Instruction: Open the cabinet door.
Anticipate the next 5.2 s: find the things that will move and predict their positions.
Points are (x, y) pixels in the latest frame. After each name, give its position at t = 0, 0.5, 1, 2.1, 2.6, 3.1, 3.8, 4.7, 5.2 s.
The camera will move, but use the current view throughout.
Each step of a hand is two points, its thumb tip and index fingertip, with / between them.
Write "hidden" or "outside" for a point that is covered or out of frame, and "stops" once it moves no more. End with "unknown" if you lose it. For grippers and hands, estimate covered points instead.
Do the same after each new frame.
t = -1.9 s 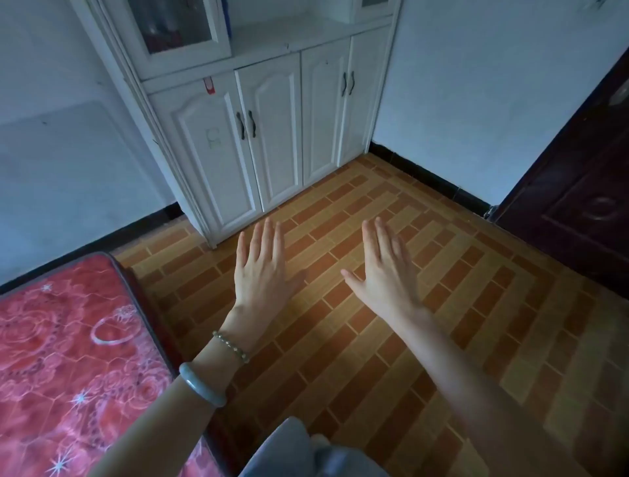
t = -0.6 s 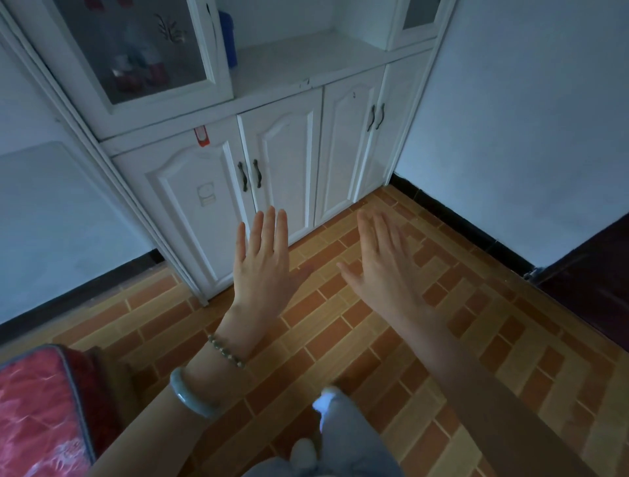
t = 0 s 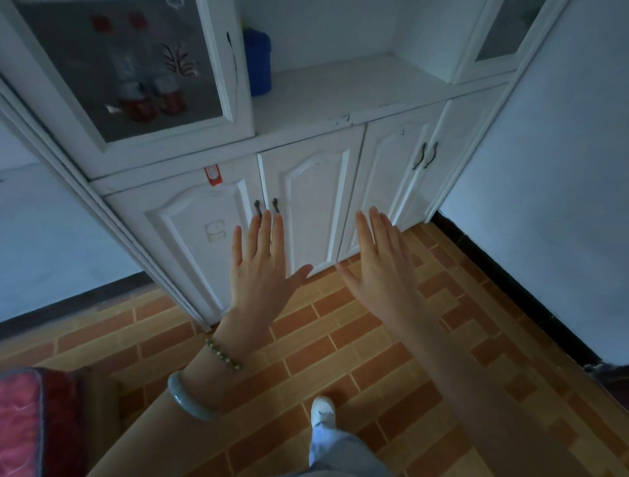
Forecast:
white glass cabinet door: (133, 74) (133, 74) (133, 74) (133, 74) (133, 74) outside outside outside outside
left hand: (311, 264)/(272, 216) (289, 196)/(250, 159) (255, 141)/(219, 108) outside outside outside outside unknown
right hand: (336, 264)/(361, 216) (313, 201)/(328, 158) (276, 145)/(286, 107) outside outside outside outside unknown

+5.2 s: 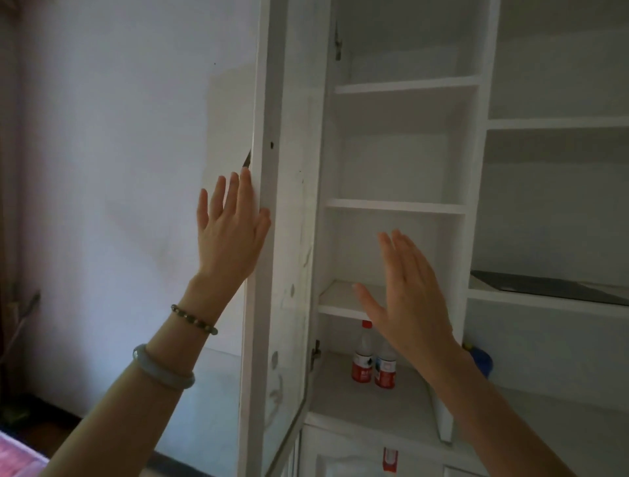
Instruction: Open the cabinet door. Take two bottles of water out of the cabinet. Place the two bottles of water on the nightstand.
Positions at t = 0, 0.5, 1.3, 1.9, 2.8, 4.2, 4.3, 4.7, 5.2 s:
white glass cabinet door: (285, 226) (297, 318) stops
red-capped water bottle with green logo: (364, 356) (364, 356) (364, 356) (364, 356) (365, 353) (335, 413) (319, 432) outside hidden
red-capped water bottle with blue picture: (386, 364) (386, 364) (386, 364) (386, 364) (388, 363) (350, 401) (335, 411) outside hidden
left hand: (264, 208)/(242, 174) (346, 270)/(322, 228) (388, 357)/(365, 339) (369, 373)/(349, 358) (373, 374)/(357, 359) (343, 439)/(300, 423) (327, 462)/(282, 447) outside unknown
right hand: (357, 281)/(384, 234) (374, 293)/(397, 251) (399, 369)/(414, 338) (379, 374)/(394, 358) (378, 379)/(389, 367) (355, 450)/(346, 411) (342, 468)/(330, 419) outside unknown

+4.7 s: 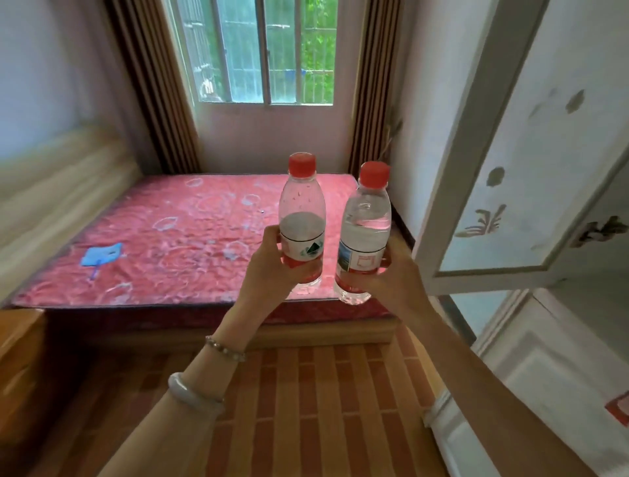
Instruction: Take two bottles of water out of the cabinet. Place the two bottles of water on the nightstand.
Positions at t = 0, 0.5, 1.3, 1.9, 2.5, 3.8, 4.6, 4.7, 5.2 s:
red-capped water bottle with green logo: (303, 224) (91, 257) outside outside outside outside outside outside outside
red-capped water bottle with blue picture: (364, 234) (175, 245) (21, 217) outside outside outside outside outside outside
left hand: (322, 262)/(291, 231) (131, 289)/(86, 266) outside outside outside outside outside outside outside
right hand: (340, 278)/(362, 240) (159, 289)/(179, 253) (26, 250)/(25, 224) outside outside outside outside outside outside

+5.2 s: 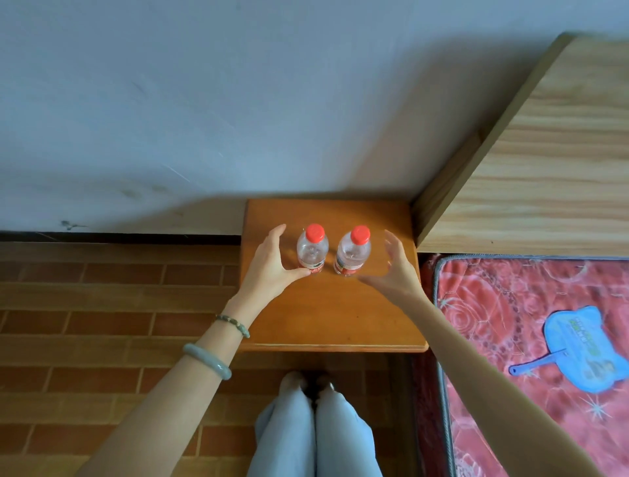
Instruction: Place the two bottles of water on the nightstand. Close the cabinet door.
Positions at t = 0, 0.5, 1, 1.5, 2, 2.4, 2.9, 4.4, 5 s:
left hand: (312, 270)/(286, 225) (286, 230)/(221, 117) unknown
right hand: (354, 277)/(384, 232) (366, 226)/(398, 78) unknown

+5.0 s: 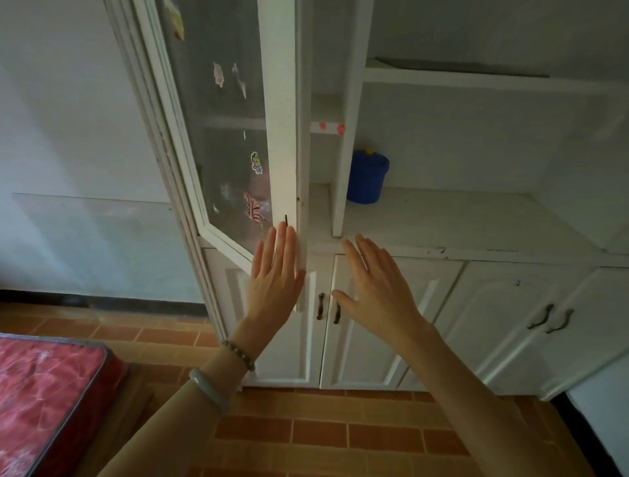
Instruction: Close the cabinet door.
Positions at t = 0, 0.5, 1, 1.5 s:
white glass cabinet door: (224, 123) (258, 104) stops
left hand: (303, 270)/(287, 231) (343, 234)/(333, 196) (345, 218)/(337, 181) (345, 219)/(335, 180)
right hand: (330, 286)/(344, 233) (371, 239)/(380, 202) (358, 215)/(367, 182) (363, 215)/(371, 182)

